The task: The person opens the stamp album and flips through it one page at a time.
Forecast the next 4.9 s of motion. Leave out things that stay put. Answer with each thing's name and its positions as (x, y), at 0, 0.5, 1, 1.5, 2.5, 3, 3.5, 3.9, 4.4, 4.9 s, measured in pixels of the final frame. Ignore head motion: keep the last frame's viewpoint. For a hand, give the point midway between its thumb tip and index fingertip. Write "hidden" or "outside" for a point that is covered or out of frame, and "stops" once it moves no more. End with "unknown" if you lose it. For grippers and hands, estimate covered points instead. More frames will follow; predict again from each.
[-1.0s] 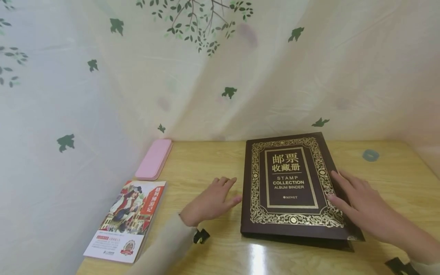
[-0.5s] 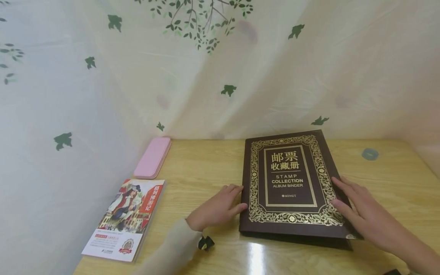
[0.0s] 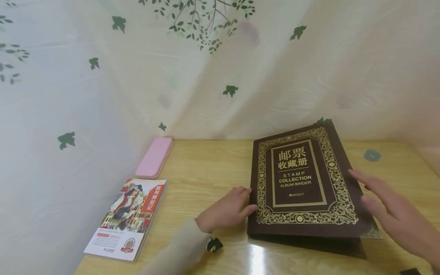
brown stamp album binder: (302, 186) (319, 183) (310, 182) (298, 186) (279, 191) (272, 192) (276, 193) (273, 189) (273, 185) (273, 185)
left hand: (255, 197) (270, 201) (275, 172) (276, 156) (212, 161) (186, 180) (201, 199) (206, 202) (206, 197) (206, 197)
right hand: (356, 183) (372, 166) (347, 158) (305, 166) (269, 192) (319, 211) (323, 212) (320, 203) (319, 198) (348, 198)

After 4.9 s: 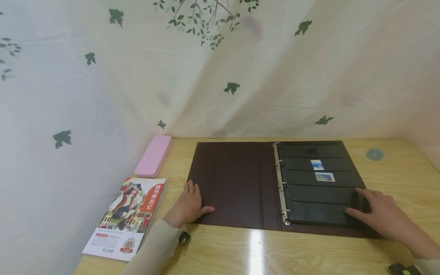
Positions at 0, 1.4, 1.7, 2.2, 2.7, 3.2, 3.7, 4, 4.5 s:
right hand: (352, 198) (355, 194) (355, 195) (357, 190) (354, 182) (351, 171) (334, 163) (317, 161) (296, 160)

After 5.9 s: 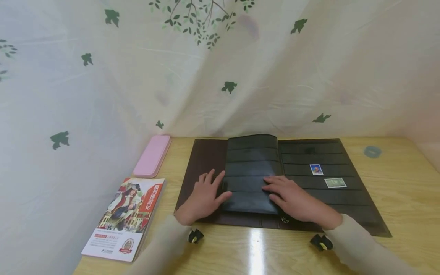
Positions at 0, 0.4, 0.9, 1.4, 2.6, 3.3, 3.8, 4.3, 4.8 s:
left hand: (228, 182) (235, 193) (236, 193) (233, 194) (227, 200) unknown
right hand: (266, 192) (269, 195) (282, 187) (280, 186) (269, 191) (309, 190) (348, 202) (350, 199) (350, 194)

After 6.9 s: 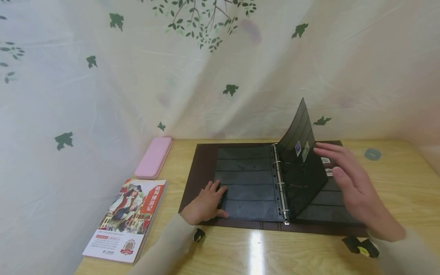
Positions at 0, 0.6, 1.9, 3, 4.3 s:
right hand: (325, 157) (315, 156) (271, 196) (282, 183) (269, 184)

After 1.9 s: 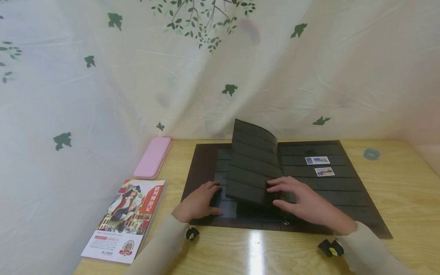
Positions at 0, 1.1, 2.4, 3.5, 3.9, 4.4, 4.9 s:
left hand: (223, 198) (238, 200) (228, 200) (223, 198) unknown
right hand: (271, 196) (282, 183) (269, 184) (272, 184) (274, 185) (286, 185) (345, 192)

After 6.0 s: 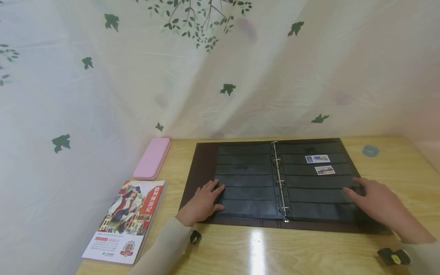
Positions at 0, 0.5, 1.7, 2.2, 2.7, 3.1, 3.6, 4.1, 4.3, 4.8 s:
right hand: (350, 185) (350, 186) (317, 167) (300, 158) (282, 164) (277, 171) (272, 184) (269, 191) (268, 192) (279, 183)

